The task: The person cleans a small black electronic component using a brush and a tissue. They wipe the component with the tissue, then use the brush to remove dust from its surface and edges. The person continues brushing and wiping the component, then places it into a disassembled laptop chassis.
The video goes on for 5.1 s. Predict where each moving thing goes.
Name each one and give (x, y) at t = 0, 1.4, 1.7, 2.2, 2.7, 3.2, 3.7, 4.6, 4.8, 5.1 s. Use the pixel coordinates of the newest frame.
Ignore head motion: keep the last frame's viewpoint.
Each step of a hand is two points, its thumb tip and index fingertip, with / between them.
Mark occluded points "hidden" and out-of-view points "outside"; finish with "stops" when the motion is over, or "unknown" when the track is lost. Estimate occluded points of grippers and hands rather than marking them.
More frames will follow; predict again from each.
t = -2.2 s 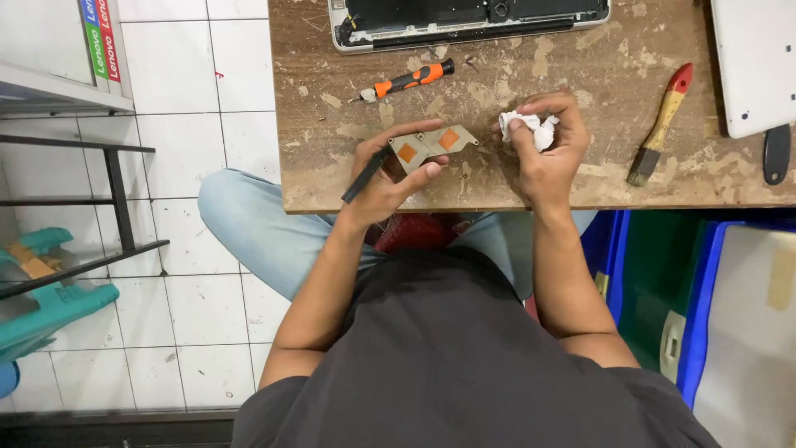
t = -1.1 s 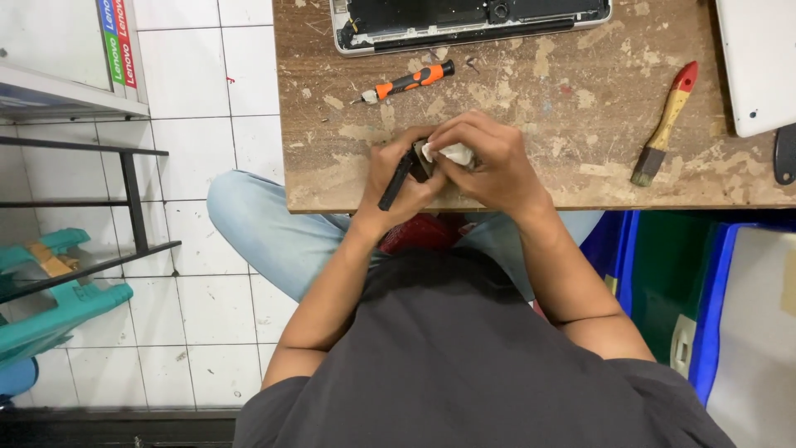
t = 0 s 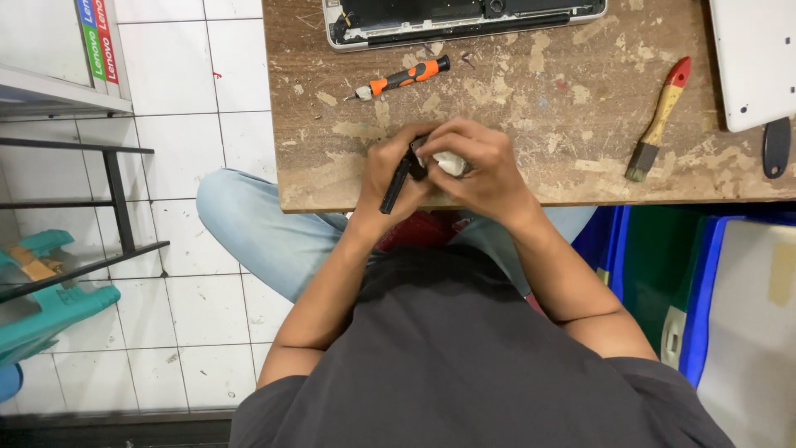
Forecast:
black laptop heatsink with copper pads: (408, 164) (394, 162) (403, 129) (400, 119) (428, 142) (441, 146) (438, 147) (450, 151) stops
crumpled white tissue: (446, 162) (475, 110) (504, 102) stops
wooden paintbrush with red tip: (659, 119) (659, 119) (659, 119) (654, 122) (605, 109) (531, 141) (531, 140) (531, 114) (511, 100) (508, 99)
left hand: (429, 150)/(443, 125) (440, 153)/(435, 135) (408, 137)/(399, 139) (398, 129)/(398, 130) (425, 156)/(424, 150) (433, 159)/(435, 154) (434, 160)/(437, 155) (445, 163)/(440, 170) stops
right hand: (426, 159)/(420, 157) (458, 132)/(468, 115) (431, 176)/(429, 175) (633, 130)/(661, 133) (567, 111)/(580, 104) (515, 133)/(509, 129) (509, 136)/(508, 130) (496, 120)/(498, 124) (479, 103)/(488, 105) (478, 102)/(484, 96)

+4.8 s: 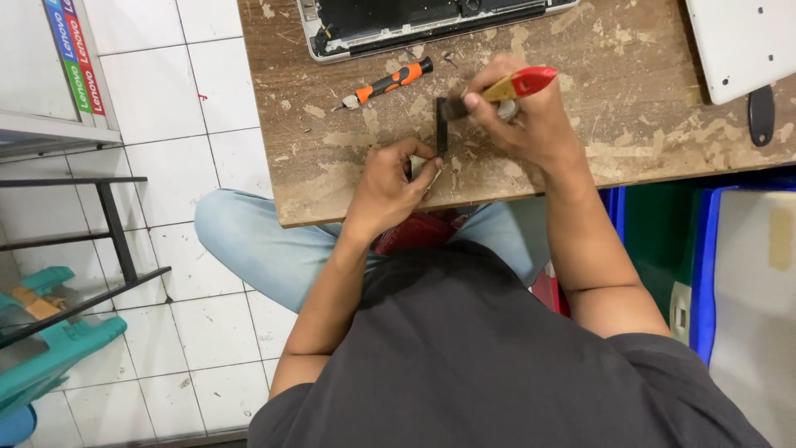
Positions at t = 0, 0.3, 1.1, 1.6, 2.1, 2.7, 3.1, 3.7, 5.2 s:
black laptop heatsink with copper pads: (442, 148) (442, 148) (443, 149) (443, 149) (443, 148) (442, 150) (442, 149) (442, 150) (426, 155)
wooden paintbrush with red tip: (498, 92) (495, 91) (498, 95) (490, 76) (482, 105) (495, 75) (498, 73) (500, 66) (540, 88)
left hand: (439, 160)/(435, 168) (440, 160)/(438, 168) (443, 161)/(435, 166) (441, 160)/(429, 165) (442, 160)/(430, 166) (440, 160)/(430, 165) (439, 160)/(429, 167) (440, 158)/(428, 167) (425, 165)/(412, 110)
right hand: (466, 98)/(475, 99) (464, 97)/(470, 91) (470, 113)/(475, 115) (457, 88)/(466, 87) (455, 132)/(459, 129) (461, 85)/(472, 83) (462, 84)/(472, 83) (468, 70)/(479, 75) (505, 92)/(509, 90)

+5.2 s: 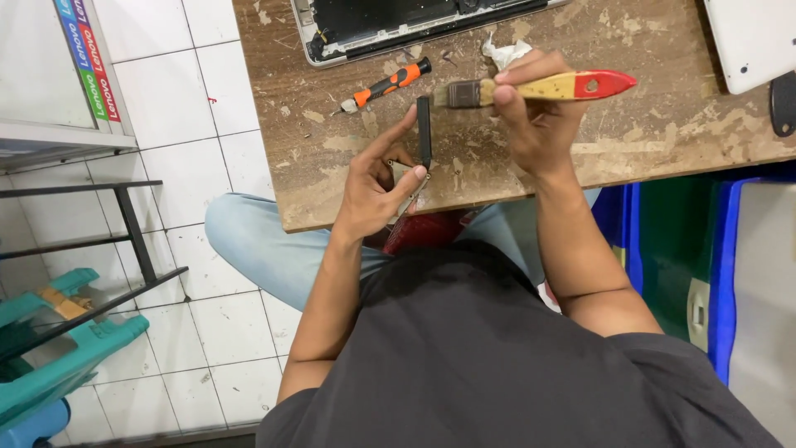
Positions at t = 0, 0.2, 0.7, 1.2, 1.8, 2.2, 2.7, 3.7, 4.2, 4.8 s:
black laptop heatsink with copper pads: (425, 157) (424, 156) (423, 156) (419, 153) (424, 154) (421, 153) (425, 159) (414, 154) (388, 150) (384, 145)
wooden paintbrush with red tip: (535, 90) (519, 88) (529, 103) (516, 112) (518, 105) (496, 131) (520, 115) (525, 132) (533, 137) (469, 148)
left hand: (424, 167)/(410, 112) (424, 167)/(409, 114) (422, 166)/(408, 111) (419, 164)/(407, 117) (422, 167)/(414, 128) (414, 167)/(407, 119) (422, 171)/(415, 128) (410, 168)/(401, 118) (396, 178)/(398, 123) (383, 154)/(407, 124)
right hand: (502, 91)/(507, 89) (480, 86)/(487, 92) (499, 107)/(502, 102) (476, 110)/(486, 110) (484, 104)/(491, 100) (453, 139)/(461, 138) (493, 113)/(500, 112) (492, 134)/(496, 132) (507, 133)/(509, 130) (434, 149)/(440, 139)

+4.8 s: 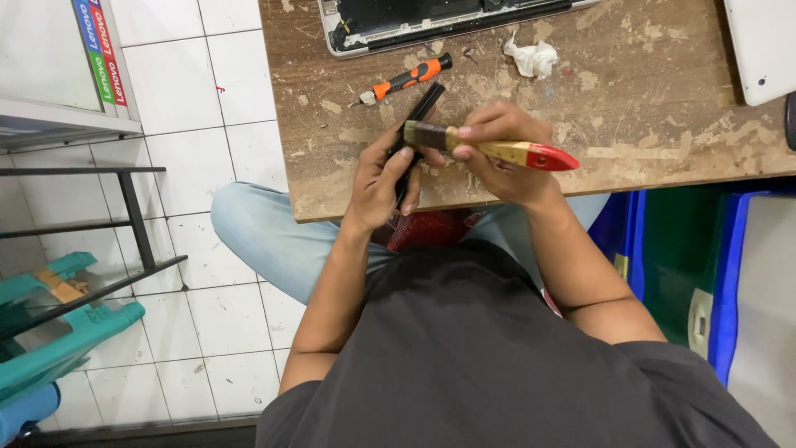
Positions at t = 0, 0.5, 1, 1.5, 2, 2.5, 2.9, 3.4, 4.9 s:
black laptop heatsink with copper pads: (404, 139) (400, 135) (408, 136) (416, 134) (429, 138) (436, 143) (439, 145) stops
wooden paintbrush with red tip: (490, 147) (498, 126) (511, 141) (546, 105) (552, 79) (540, 108) (521, 119) (532, 115) (544, 102)
left hand: (403, 149)/(428, 120) (406, 147)/(428, 120) (423, 148)/(443, 144) (427, 154)/(437, 120) (440, 156)/(440, 113) (444, 160)/(450, 116) (445, 160)/(456, 134) (447, 165)/(455, 130) (450, 165)/(450, 115)
right hand: (455, 147)/(461, 136) (459, 119)/(465, 113) (468, 141)/(484, 128) (510, 98)/(519, 96) (516, 67)/(526, 71) (495, 103)/(510, 100) (473, 122)/(480, 117) (486, 121)/(493, 111) (502, 99)/(513, 95)

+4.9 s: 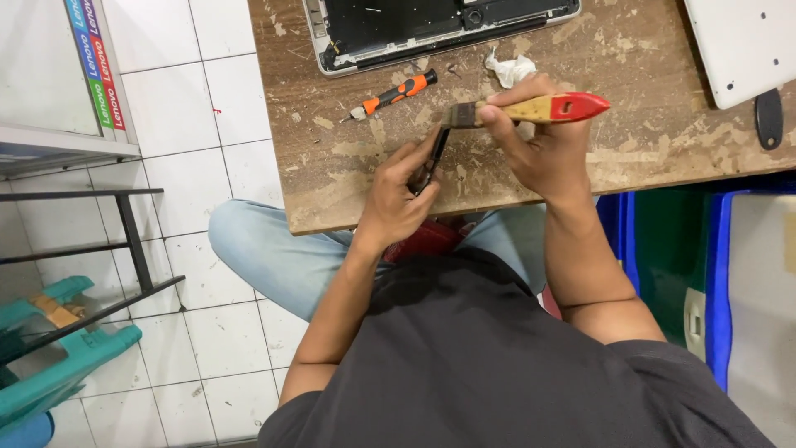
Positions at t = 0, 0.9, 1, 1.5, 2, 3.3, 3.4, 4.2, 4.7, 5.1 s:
wooden paintbrush with red tip: (524, 111) (532, 113) (524, 112) (526, 122) (539, 108) (526, 133) (509, 136) (516, 137) (491, 157) (492, 150)
right hand: (484, 109)/(494, 105) (492, 105)/(502, 109) (492, 98)/(506, 116) (486, 122)/(494, 117) (503, 97)/(510, 122) (486, 133)/(491, 140) (468, 140)/(473, 136) (469, 139)/(476, 137) (455, 153)/(460, 152) (456, 146)/(466, 146)

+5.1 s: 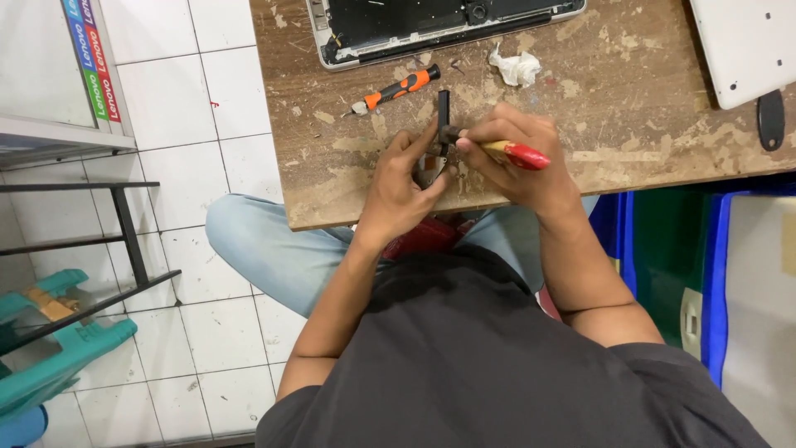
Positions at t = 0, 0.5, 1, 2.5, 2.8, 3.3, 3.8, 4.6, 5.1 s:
black laptop heatsink with copper pads: (442, 144) (443, 141) (442, 143) (446, 144) (447, 144) (425, 152) (421, 152) (443, 156) (446, 157)
wooden paintbrush with red tip: (495, 147) (490, 159) (494, 146) (516, 77) (518, 76) (582, 59) (557, 72) (567, 101) (583, 116)
left hand: (449, 169)/(438, 118) (459, 177)/(432, 116) (454, 173)/(433, 123) (460, 174)/(439, 123) (458, 171)/(440, 123) (425, 169)/(437, 141) (418, 166)/(435, 143) (450, 172)/(448, 135) (451, 171)/(450, 137)
right hand: (459, 143)/(469, 143) (452, 156)/(463, 156) (464, 146)/(474, 152) (489, 63)/(491, 79) (488, 67)/(493, 80) (585, 46)/(569, 67) (539, 67)/(536, 83) (540, 106)/(541, 91) (540, 111)/(537, 126)

